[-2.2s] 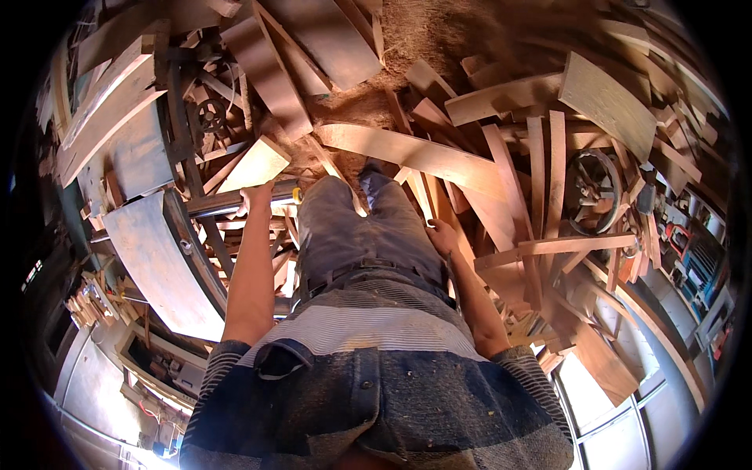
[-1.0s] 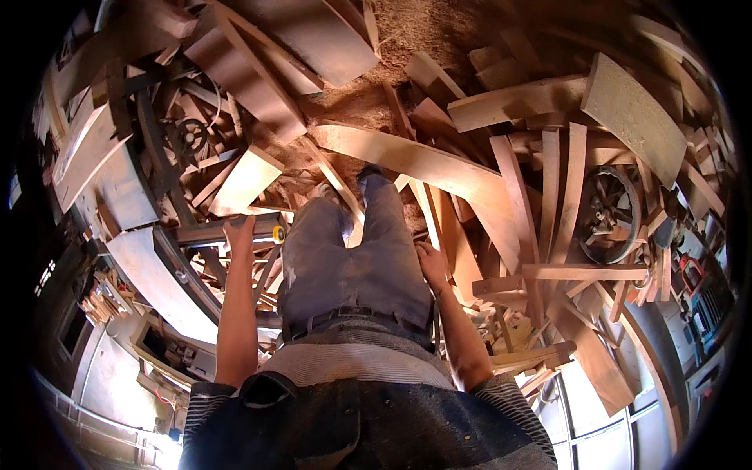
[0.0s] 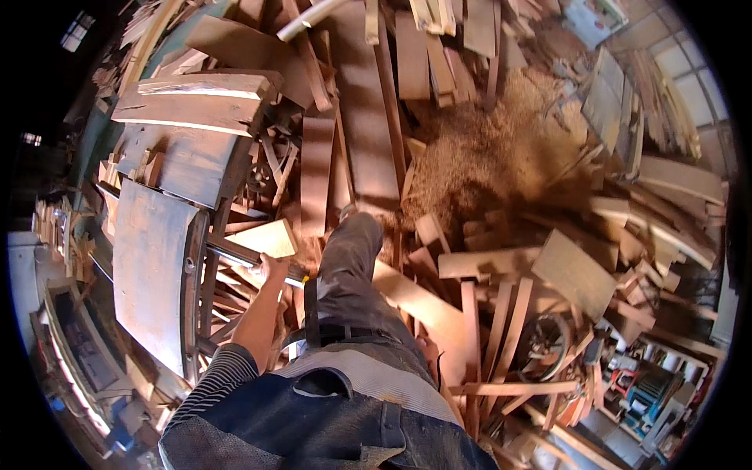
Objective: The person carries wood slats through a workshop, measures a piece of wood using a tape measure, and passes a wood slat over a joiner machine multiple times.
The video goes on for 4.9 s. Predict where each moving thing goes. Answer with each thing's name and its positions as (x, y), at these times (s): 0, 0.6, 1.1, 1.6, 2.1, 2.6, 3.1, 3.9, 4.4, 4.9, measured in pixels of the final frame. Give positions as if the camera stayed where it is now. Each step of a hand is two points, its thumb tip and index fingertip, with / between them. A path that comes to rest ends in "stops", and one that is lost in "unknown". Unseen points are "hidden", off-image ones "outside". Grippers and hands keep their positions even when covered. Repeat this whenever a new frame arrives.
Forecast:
left hand: (286, 262)/(264, 257) (287, 266)/(269, 262) (287, 265)/(264, 261) (284, 260)/(262, 262) (281, 248)/(255, 247) (402, 123)/(388, 120) (492, 94)/(482, 95) (511, 73)/(505, 70) (525, 75)/(521, 71) (622, 79)/(619, 75)
right hand: (416, 340)/(417, 338) (439, 315)/(440, 314) (452, 266)/(454, 263) (460, 242)/(460, 245) (453, 225)/(454, 230) (495, 216)/(492, 219) (553, 172)/(551, 174) (556, 155)/(554, 161) (614, 125)/(617, 129) (616, 110)/(622, 114)

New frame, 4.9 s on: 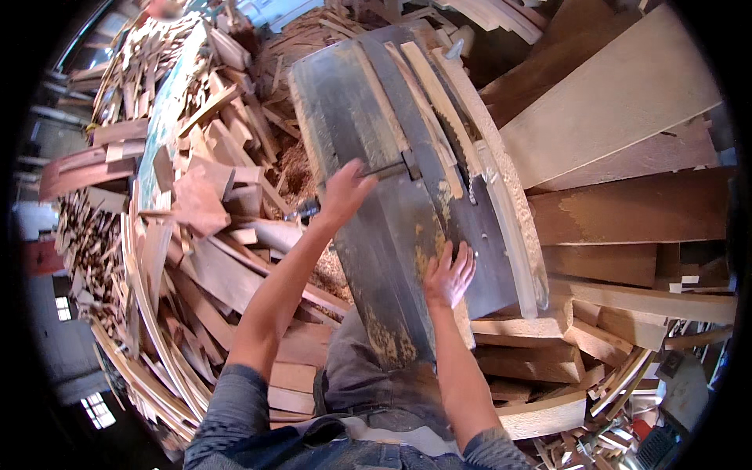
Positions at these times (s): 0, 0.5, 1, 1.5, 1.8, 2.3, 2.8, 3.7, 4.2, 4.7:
short thick pale wood slat: (444, 103) (444, 103) (444, 103) (433, 105) (434, 100) (493, 58) (559, 180) outside hidden hidden
thin wood slat: (428, 117) (428, 117) (418, 119) (414, 118) (413, 108) (455, 50) (503, 258) (487, 454) (473, 402) (469, 401)
left hand: (373, 180)/(362, 167) (419, 83)/(397, 72) (435, 70)/(398, 60) (430, 69)/(411, 67) (435, 56)/(414, 51) (517, 45)/outside (589, 186)/(608, 162) outside (447, 441)/(448, 429) (458, 455)/(462, 441)
right hand: (435, 259)/(452, 243) (434, 249)/(450, 231) (432, 246)/(449, 229) (434, 246)/(450, 227) (436, 244)/(451, 226) (430, 239)/(447, 222) (450, 306)/(466, 297) outside (317, 438)/(309, 435) outside

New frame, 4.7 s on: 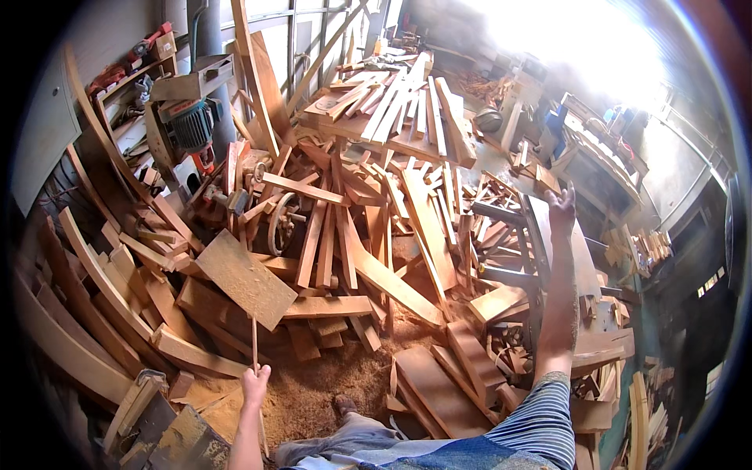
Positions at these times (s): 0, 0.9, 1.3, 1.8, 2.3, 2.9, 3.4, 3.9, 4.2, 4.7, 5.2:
thin wood slat: (256, 370) outside outside (155, 469) (152, 463) (171, 462) outside outside outside (312, 421) (299, 365)
thin wood slat: hidden hidden (144, 451) (144, 451) (152, 457) (173, 459) outside (302, 460) outside (312, 408) (303, 355)
left hand: (269, 369)/(261, 371) (231, 462)/(231, 464) outside (138, 461)/(141, 467) (137, 457)/(137, 465) (156, 467)/(157, 467) outside outside outside (419, 433)/(423, 427) outside/(368, 469)
right hand: (546, 201)/(560, 194) (334, 404)/(336, 400) (260, 430)/(257, 421) (223, 448)/(208, 424) (221, 449)/(204, 426) (227, 443)/(211, 422) (240, 437)/(245, 434) (295, 455)/(293, 452) outside/(341, 465) (310, 404)/(308, 392) (306, 351)/(310, 342)

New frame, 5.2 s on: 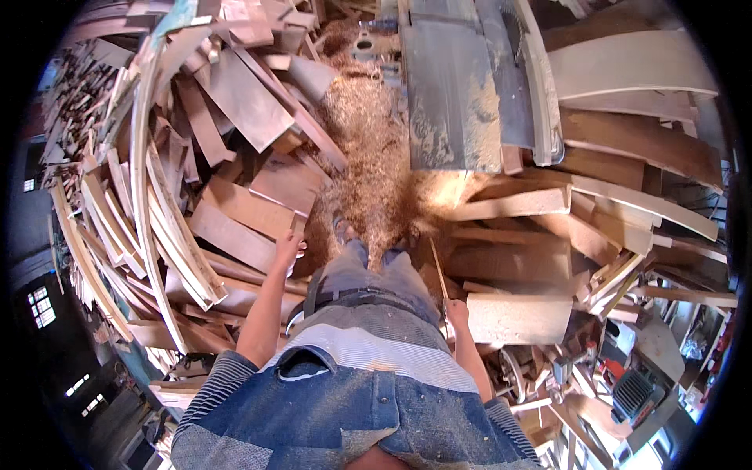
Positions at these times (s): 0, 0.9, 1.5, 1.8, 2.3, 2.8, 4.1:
thin wood slat: (441, 276) (416, 206) (308, 201) (310, 208) (323, 219) (284, 152) (208, 15)
thin wood slat: (442, 278) (424, 203) (322, 207) (321, 213) (349, 212) (323, 147) (221, 20)
left hand: (303, 232)/(302, 236) (321, 291)/(316, 297) (310, 209)/(323, 209) (296, 201)/(306, 205) (293, 241)/(298, 241) (274, 247)/(276, 248) (273, 198)/(279, 204)
right hand: (444, 300)/(446, 306) (451, 256)/(447, 263) (367, 259)/(368, 250) (367, 274)/(369, 281) (367, 253)/(376, 258) (334, 185)/(338, 197) (268, 21)/(273, 23)

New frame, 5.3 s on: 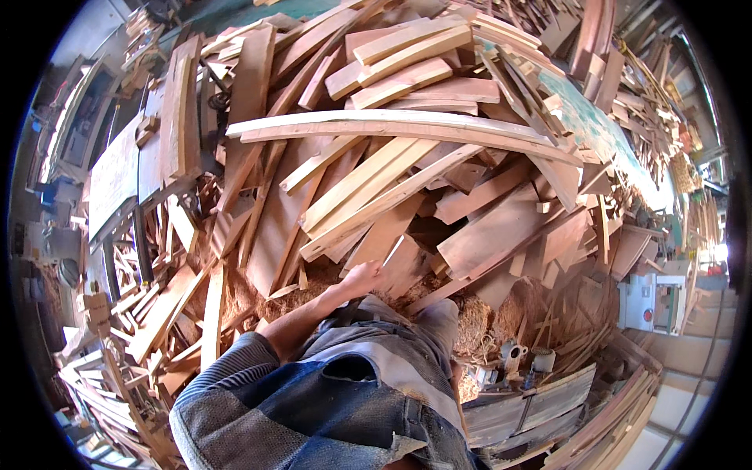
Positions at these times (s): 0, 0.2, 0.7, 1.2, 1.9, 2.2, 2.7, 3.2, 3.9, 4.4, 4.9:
long pale wooden beam: (399, 119) (399, 119) (399, 119) (399, 119) (402, 127) (372, 130) (343, 229) (352, 241) (332, 211) (330, 214) (336, 228)
left hand: (384, 276)/(378, 273) (389, 278)/(386, 272) (365, 242)/(363, 235) (352, 138)/(343, 121) (363, 127)/(356, 121) (314, 143)/(302, 131) (244, 252)/(237, 246) (241, 251)/(240, 232) (215, 197)/(197, 182) (241, 223)/(253, 224) (257, 221)/(268, 224)
right hand: (443, 360)/(446, 358) (442, 373)/(444, 368) (446, 368)/(445, 364) (432, 371)/(433, 370) (425, 392)/(428, 391) (461, 329)/(461, 328) (538, 234)/(520, 231) (571, 263)/(561, 252) (552, 341)/(542, 323) (516, 327)/(507, 312) (508, 329)/(505, 310)

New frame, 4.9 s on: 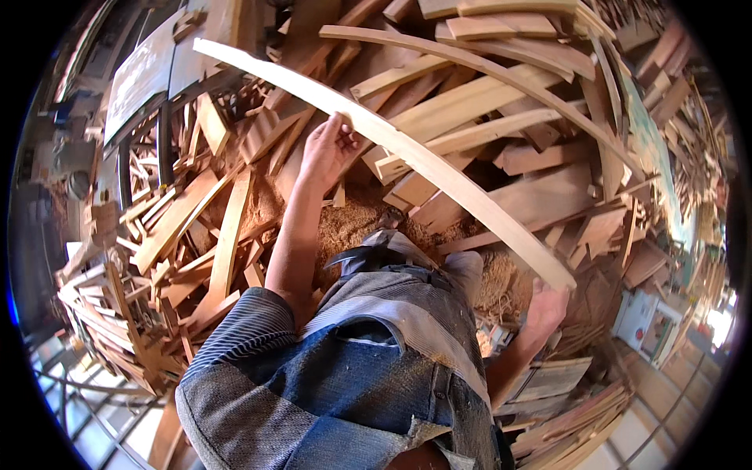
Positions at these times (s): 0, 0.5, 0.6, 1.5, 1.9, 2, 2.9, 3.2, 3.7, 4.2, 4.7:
long pale wooden beam: (402, 146) (401, 146) (401, 146) (393, 150) (394, 148) (393, 148) (361, 147) (360, 146) (363, 150) stops
left hand: (334, 116)/(346, 122) (343, 117)/(348, 128) (350, 121)/(352, 134) (410, 166)/(411, 159) (404, 160)/(412, 159) (404, 160)/(411, 159) (302, 122)/(329, 116) (304, 123)/(330, 119) (302, 121)/(331, 118) (284, 107)/(308, 106) (280, 114)/(307, 107)
right hand: (567, 292)/(566, 274) (563, 287)/(559, 271) (559, 288)/(552, 273) (555, 280)/(540, 278) (558, 280)/(541, 277) (556, 287)/(543, 280) (552, 301)/(548, 293) (540, 293)/(547, 285) (550, 294)/(547, 283) (542, 295)/(542, 283) (562, 294)/(557, 279)

